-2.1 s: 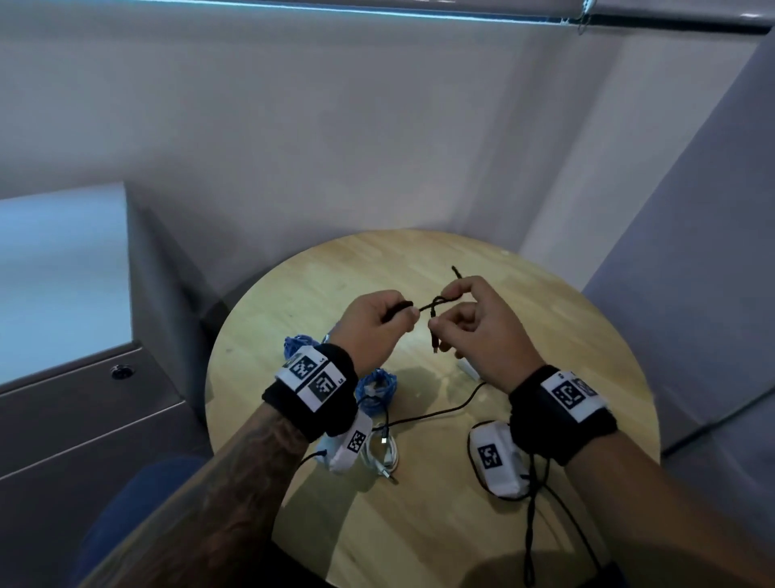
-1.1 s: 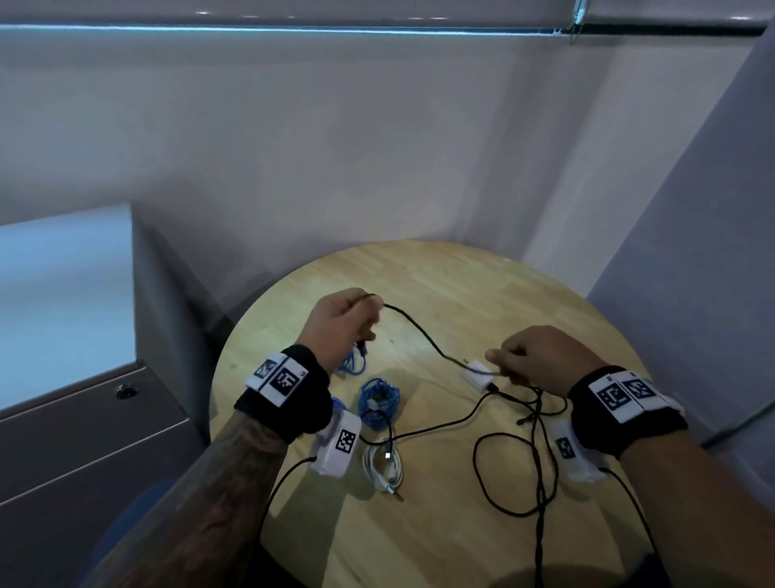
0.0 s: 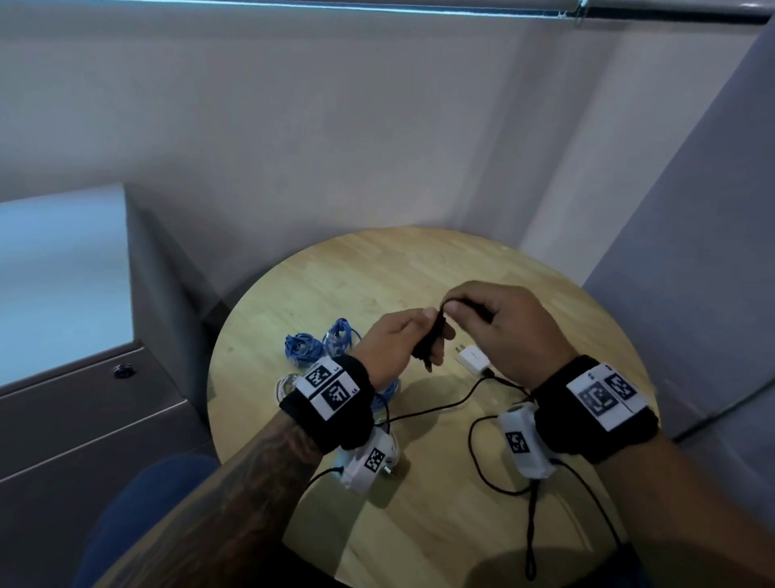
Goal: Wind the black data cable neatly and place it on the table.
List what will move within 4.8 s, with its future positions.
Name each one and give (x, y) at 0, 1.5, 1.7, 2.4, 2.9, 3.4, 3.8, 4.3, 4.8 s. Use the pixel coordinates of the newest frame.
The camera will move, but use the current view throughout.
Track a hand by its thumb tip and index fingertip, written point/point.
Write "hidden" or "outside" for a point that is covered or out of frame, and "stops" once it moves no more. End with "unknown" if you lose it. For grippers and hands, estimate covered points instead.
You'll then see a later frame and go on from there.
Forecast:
left hand: (431, 311)/(445, 338) (412, 303)/(416, 309) (413, 302)/(420, 308) (430, 301)/(431, 299) (442, 327)/(428, 334) (431, 315)/(444, 329) (428, 324)/(440, 334) (414, 313)/(425, 317) (433, 316)/(438, 306)
right hand: (449, 304)/(443, 312) (438, 317)/(434, 310) (410, 328)/(420, 303) (453, 295)/(439, 297) (441, 314)/(435, 315) (483, 274)/(481, 283) (471, 290)/(465, 295) (432, 316)/(426, 337) (434, 343)/(438, 347)

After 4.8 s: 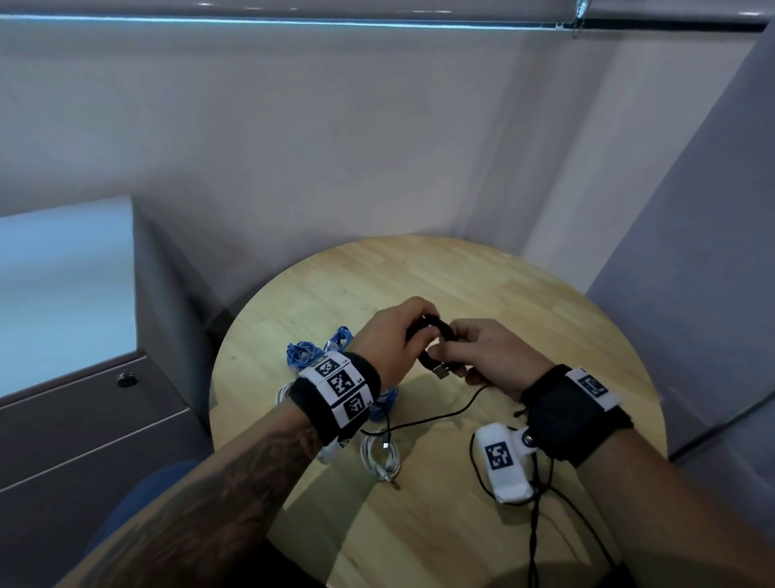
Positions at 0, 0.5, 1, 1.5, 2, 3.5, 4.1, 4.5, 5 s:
short black data cable: (434, 339) (423, 323) (371, 304) (412, 356) stops
white charger with black cable: (483, 389) (483, 389) (483, 389) (497, 381) (543, 304) (453, 295) (498, 332) (482, 292) (495, 283)
left hand: (431, 324)/(436, 314) (427, 308)/(420, 314) (366, 293)/(366, 290) (410, 332)/(403, 308) (478, 295)/(472, 285) (424, 272)/(435, 279) (474, 310)/(481, 320) (461, 257)/(469, 268) (454, 258)/(462, 268)
right hand: (432, 352)/(437, 356) (432, 324)/(445, 324) (504, 296)/(514, 316) (516, 390)/(511, 388) (555, 305)/(550, 302) (600, 290)/(599, 285) (523, 277)/(522, 279) (566, 291)/(568, 299) (528, 267)/(506, 267)

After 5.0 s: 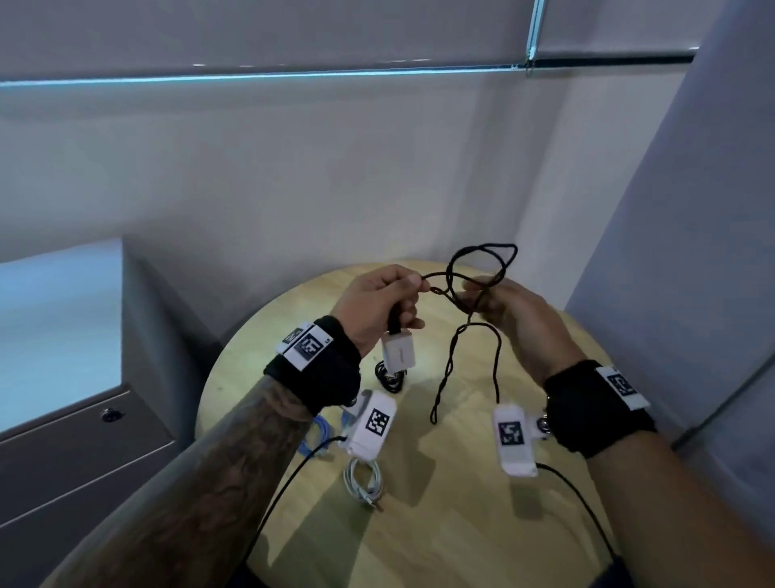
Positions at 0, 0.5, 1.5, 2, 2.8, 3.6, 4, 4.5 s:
white charger with black cable: (442, 303) (432, 301) (436, 320) (411, 307) (368, 337) (356, 319) (388, 365) (380, 340)
left hand: (417, 282)/(424, 290) (389, 282)/(396, 297) (427, 307)/(411, 320) (366, 238)/(385, 234) (372, 295)/(360, 320) (327, 274)/(340, 271) (409, 328)/(421, 347) (361, 300)/(373, 295)
right hand: (486, 287)/(466, 288) (525, 282)/(521, 304) (491, 280)/(490, 285) (422, 355)/(408, 363) (470, 327)/(476, 329) (392, 406)/(434, 417) (459, 273)/(458, 284) (411, 379)/(401, 390)

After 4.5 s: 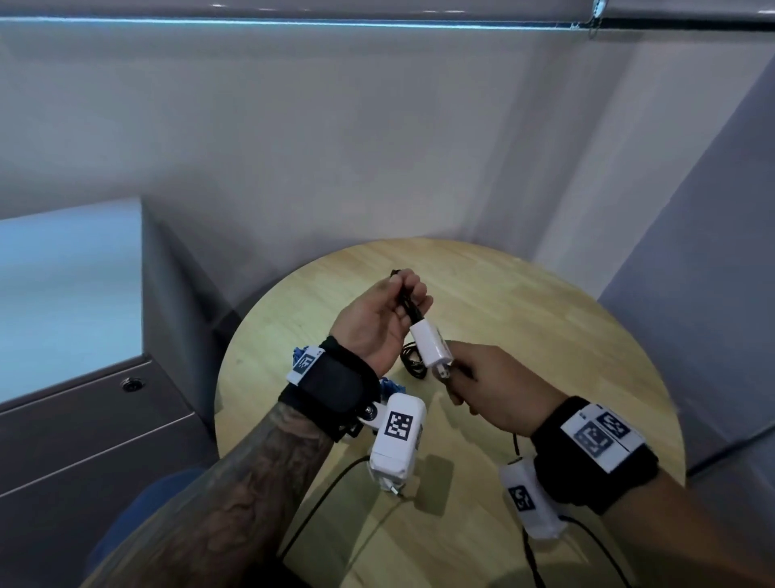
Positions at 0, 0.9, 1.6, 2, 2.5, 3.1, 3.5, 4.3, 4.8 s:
white charger with black cable: (421, 327) (449, 367) (420, 323) (454, 334) (438, 350) (401, 333) (462, 322) (332, 290) (376, 312)
left hand: (399, 281)/(412, 277) (457, 312)/(472, 336) (413, 287)/(426, 286) (463, 321)/(453, 344) (459, 332)/(437, 351) (396, 278)/(396, 292) (469, 254)/(460, 273) (300, 230)/(292, 243) (379, 238)/(366, 257)
right hand: (449, 371)/(438, 382) (486, 294)/(483, 303) (441, 358)/(445, 372) (533, 290)/(531, 325) (548, 297)/(545, 309) (592, 371)/(595, 386) (546, 301)/(527, 334) (560, 352)/(569, 383) (549, 393)/(562, 420)

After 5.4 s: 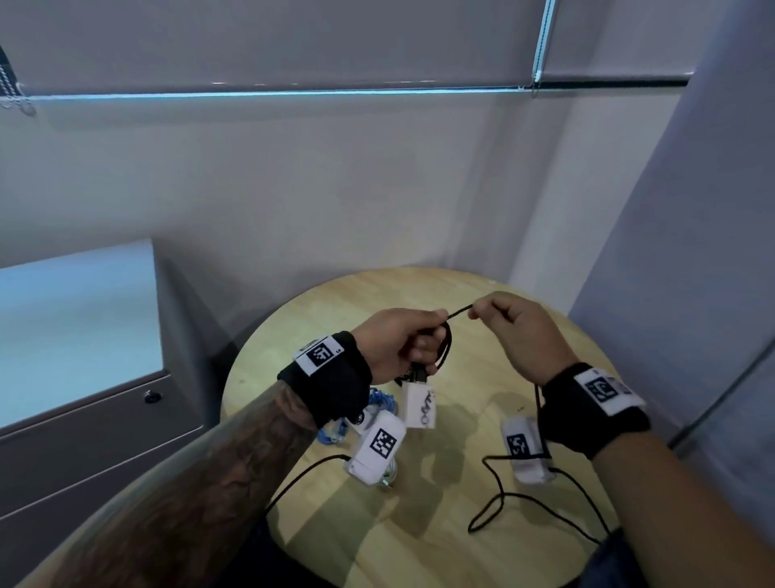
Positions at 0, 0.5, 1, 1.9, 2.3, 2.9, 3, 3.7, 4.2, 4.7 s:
white charger with black cable: (424, 373) (408, 334) (378, 358) (436, 369) (407, 310) (436, 369) (442, 371) (421, 358) (388, 301) (422, 372)
left hand: (445, 313)/(440, 333) (409, 304)/(417, 305) (382, 284)/(381, 316) (441, 322)/(456, 333) (378, 272)/(394, 271) (438, 330)/(452, 350) (448, 329)/(458, 342) (424, 308)/(442, 336) (359, 268)/(375, 265) (423, 318)/(439, 343)
right hand: (481, 301)/(473, 319) (414, 387)/(403, 385) (474, 304)/(482, 308) (463, 308)/(457, 318) (425, 368)/(415, 386) (474, 288)/(479, 301) (476, 282)/(477, 294) (452, 298)/(448, 304) (416, 369)/(406, 386) (450, 304)/(444, 317)

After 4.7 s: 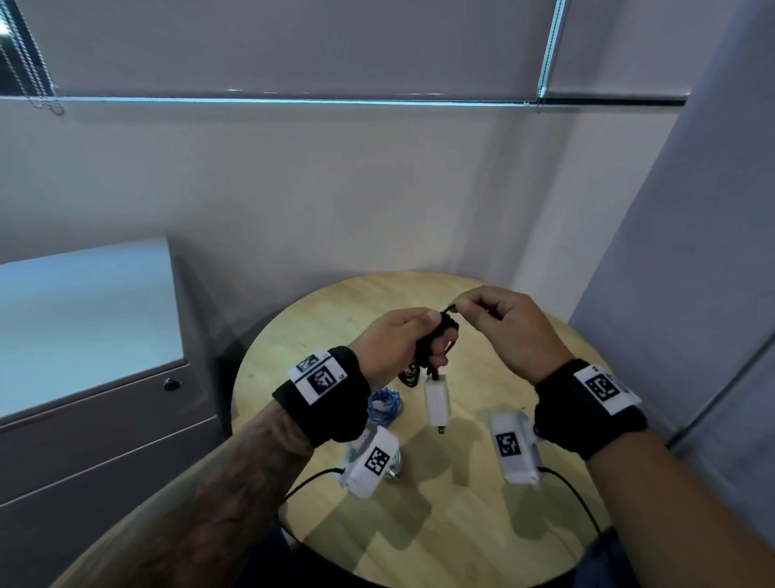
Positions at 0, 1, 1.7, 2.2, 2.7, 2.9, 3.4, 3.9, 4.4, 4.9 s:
white charger with black cable: (434, 364) (429, 384) (413, 375) (386, 368) (411, 389) (412, 390) (417, 388) (434, 398) (432, 411) (441, 416)
left hand: (435, 314)/(451, 337) (438, 323)/(442, 353) (400, 323)/(405, 346) (368, 320)/(376, 338) (396, 337)/(402, 355) (398, 337)/(405, 355) (401, 339)/(411, 358) (434, 350)/(432, 365) (448, 361)/(422, 379) (461, 379)/(464, 384)
right hand: (461, 301)/(455, 313) (459, 326)/(450, 327) (437, 363)/(426, 363) (438, 385)/(431, 387) (454, 363)/(446, 360) (447, 367)/(441, 363) (433, 355)/(433, 340) (439, 341)/(434, 352) (463, 328)/(460, 331) (535, 276)/(533, 282)

